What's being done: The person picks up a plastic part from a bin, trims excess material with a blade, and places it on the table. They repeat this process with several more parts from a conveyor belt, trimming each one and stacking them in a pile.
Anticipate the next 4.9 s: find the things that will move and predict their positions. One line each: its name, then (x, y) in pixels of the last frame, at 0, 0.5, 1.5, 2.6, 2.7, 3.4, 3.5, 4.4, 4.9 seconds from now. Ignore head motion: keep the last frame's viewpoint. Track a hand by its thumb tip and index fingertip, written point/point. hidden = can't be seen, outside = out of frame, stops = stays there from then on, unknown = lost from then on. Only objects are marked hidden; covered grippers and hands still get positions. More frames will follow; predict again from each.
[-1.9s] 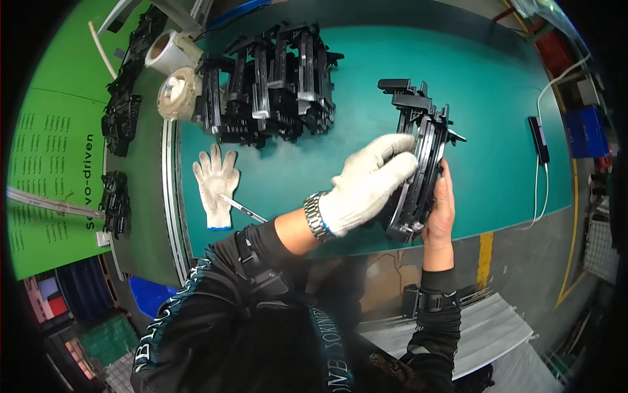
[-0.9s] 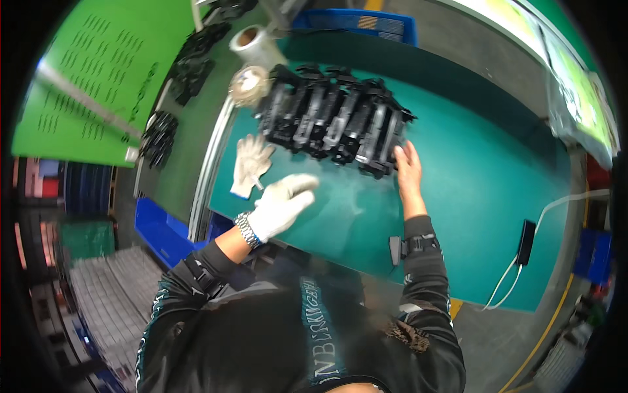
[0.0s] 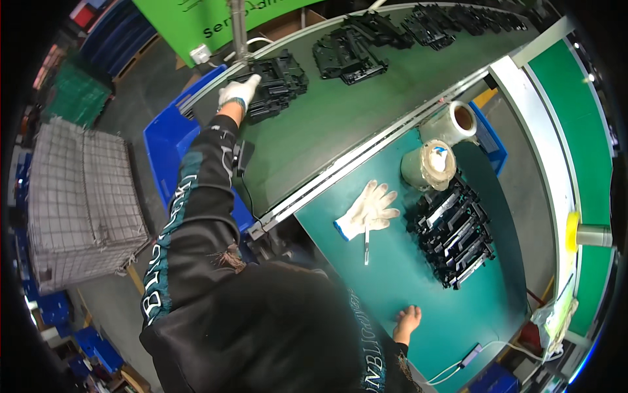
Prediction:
black plastic part: (273, 86) (275, 107) (293, 146) (357, 301) (353, 302) (338, 267) (347, 266) (360, 276) (327, 259)
slim metal craft knife: (367, 243) (367, 243) (367, 243) (367, 243) (367, 243) (383, 238) (390, 244) (385, 248) (379, 225)
left hand: (256, 81)/(239, 87) (260, 108)/(260, 96) (281, 130)/(281, 113) (331, 256)/(354, 249) (325, 256)/(348, 250) (308, 227)/(329, 214) (316, 228)/(338, 215) (343, 241)/(358, 232) (302, 227)/(314, 216)
right hand: (412, 307)/(414, 305) (380, 319)/(388, 318) (383, 317)/(389, 318) (375, 280)/(379, 275) (372, 272)/(378, 266) (377, 248)/(379, 241) (386, 253)/(386, 244) (392, 257)/(391, 248) (380, 233)/(383, 223)

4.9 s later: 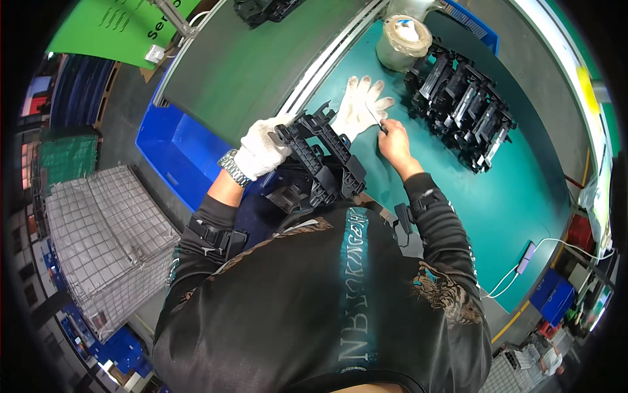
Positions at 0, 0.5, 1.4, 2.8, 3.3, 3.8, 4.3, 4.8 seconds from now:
black plastic part: (319, 160) (451, 161) (498, 158) (504, 165) stops
black plastic part: (265, 9) (265, 9) (265, 9) (265, 9) (271, 10) (242, 48) (246, 59) (269, 82)
slim metal craft knife: (379, 122) hidden hidden (382, 127) (382, 127) (382, 127) (382, 127) (379, 135)
left hand: (288, 141)/(295, 126) (426, 139)/(422, 109) (504, 155)/(493, 141) (260, 54)/(255, 43) (258, 9)/(271, 2) (245, 31)/(257, 28) (248, 41)/(256, 38) (253, 68)/(261, 52)
right hand: (383, 131)/(382, 119) (430, 201)/(477, 183) (500, 150)/(499, 152) (476, 217)/(483, 213) (421, 220)/(444, 215) (419, 217)/(444, 213) (403, 182)/(412, 168) (386, 149)/(387, 141)

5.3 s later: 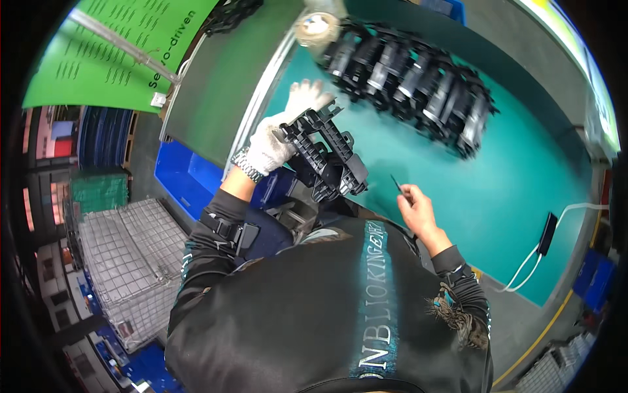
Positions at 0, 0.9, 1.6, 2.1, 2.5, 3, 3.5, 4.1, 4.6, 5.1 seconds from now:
black plastic part: (326, 154) (408, 192) (433, 190) (433, 192) (434, 193) (438, 204) (438, 204) (440, 213) (443, 217) (439, 219)
slim metal craft knife: (400, 190) (460, 223) (488, 212) (490, 206) (491, 204) (490, 200) (485, 190) (467, 207) (462, 206) (461, 213)
left hand: (297, 124)/(306, 121) (391, 171)/(391, 152) (409, 184)/(413, 160) (414, 183)/(411, 171) (417, 185)/(416, 163) (431, 209)/(442, 180) (431, 213)/(427, 185) (425, 203)/(429, 184) (428, 207)/(432, 190) (424, 209)/(431, 197)
right hand: (401, 197)/(402, 194) (454, 226)/(453, 217) (462, 215)/(470, 196) (470, 207)/(469, 198) (472, 205)/(469, 201) (475, 199)/(472, 204) (474, 190)/(468, 195) (467, 214)/(464, 198) (461, 212)/(457, 197) (463, 216)/(457, 203)

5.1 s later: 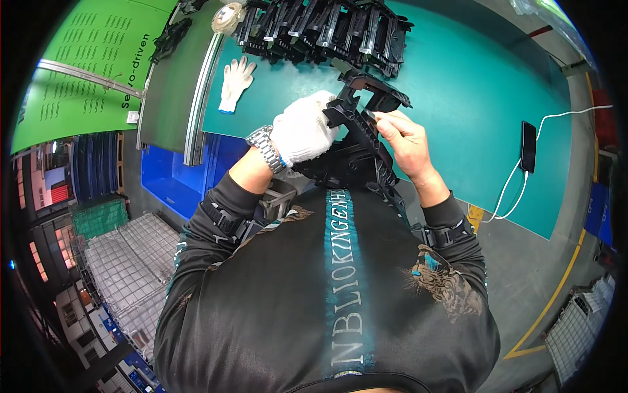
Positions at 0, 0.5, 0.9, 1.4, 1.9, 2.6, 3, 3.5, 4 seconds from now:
black plastic part: (358, 133) (358, 133) (359, 133) (360, 132) (360, 129) (356, 127) (351, 128) (351, 130) (327, 123)
slim metal craft knife: (373, 116) (371, 117) (371, 117) (372, 113) (378, 110) (367, 112) (366, 108) (366, 108) (420, 116)
left hand: (335, 125)/(338, 111) (334, 127)/(335, 112) (335, 127)/(336, 113) (339, 122)/(342, 111) (338, 120)/(340, 104) (338, 120)/(338, 106) (336, 121)/(338, 106) (336, 123)/(338, 109) (311, 113)/(313, 98)
right hand: (381, 121)/(373, 112) (378, 123)/(371, 116) (379, 121)/(372, 115) (378, 120)/(371, 115) (384, 116)/(377, 109) (370, 117)/(363, 111) (372, 116)/(364, 110) (369, 118)/(362, 112) (399, 118)/(391, 113)

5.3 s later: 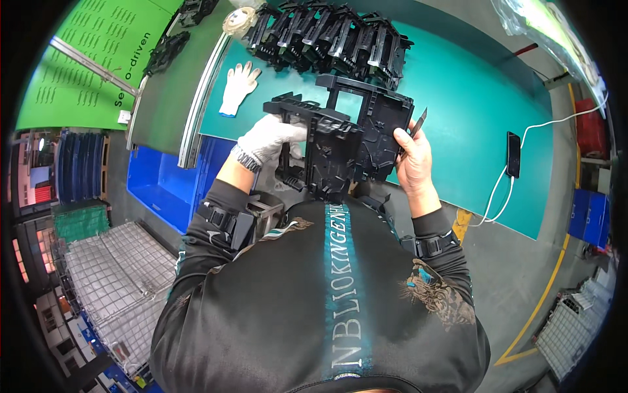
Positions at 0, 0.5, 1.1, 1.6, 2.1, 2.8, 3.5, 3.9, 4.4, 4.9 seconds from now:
black plastic part: (343, 138) (333, 157) (345, 149) (395, 146) (356, 125) (338, 118) (340, 118) (344, 120) (343, 119) (332, 120)
slim metal craft knife: (417, 126) (383, 135) (390, 122) (444, 117) (441, 136) (382, 162) (368, 158) (370, 149) (382, 155) (405, 117)
left hand: (306, 133)/(312, 122) (312, 133)/(319, 133) (320, 134)/(326, 137) (373, 140)/(379, 145) (340, 137)/(354, 135) (317, 128)/(333, 129) (319, 129)/(331, 127) (326, 134)/(339, 132) (323, 131)/(333, 132) (312, 133)/(327, 131)
right hand: (396, 130)/(395, 116) (359, 142)/(364, 127) (372, 133)/(372, 122) (425, 119)/(418, 124) (442, 119)/(425, 123) (392, 165)/(382, 158) (379, 165)/(372, 152) (384, 154)/(378, 144) (392, 159)/(388, 147) (409, 130)/(406, 123)

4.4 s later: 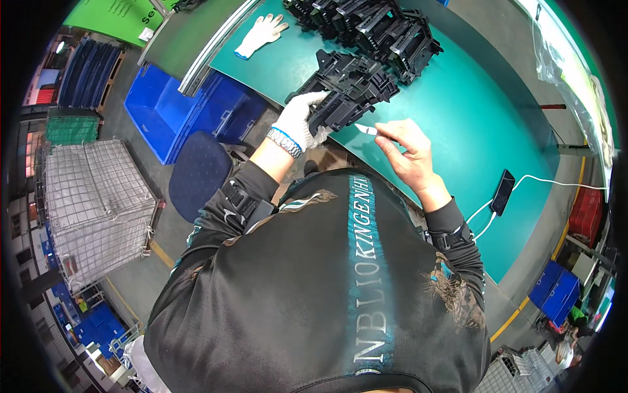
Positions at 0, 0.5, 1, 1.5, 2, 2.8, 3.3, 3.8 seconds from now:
black plastic part: (346, 88) (335, 86) (325, 89) (313, 82) (362, 85) (432, 69) (426, 68) (421, 64)
slim metal craft knife: (371, 132) (408, 111) (400, 131) (375, 124) (375, 121) stops
left hand: (323, 93)/(333, 97) (312, 91)/(327, 95) (305, 98)/(318, 101) (287, 89)/(299, 89) (343, 61)/(351, 67) (428, 53)/(424, 49) (394, 36)/(385, 29) (395, 34)/(382, 31)
right hand: (380, 140)/(379, 126) (407, 124)/(407, 117) (401, 139)/(404, 137) (377, 120)/(381, 120) (412, 119)/(412, 108) (439, 78)/(443, 86) (431, 74)/(442, 78) (426, 71)/(437, 75)

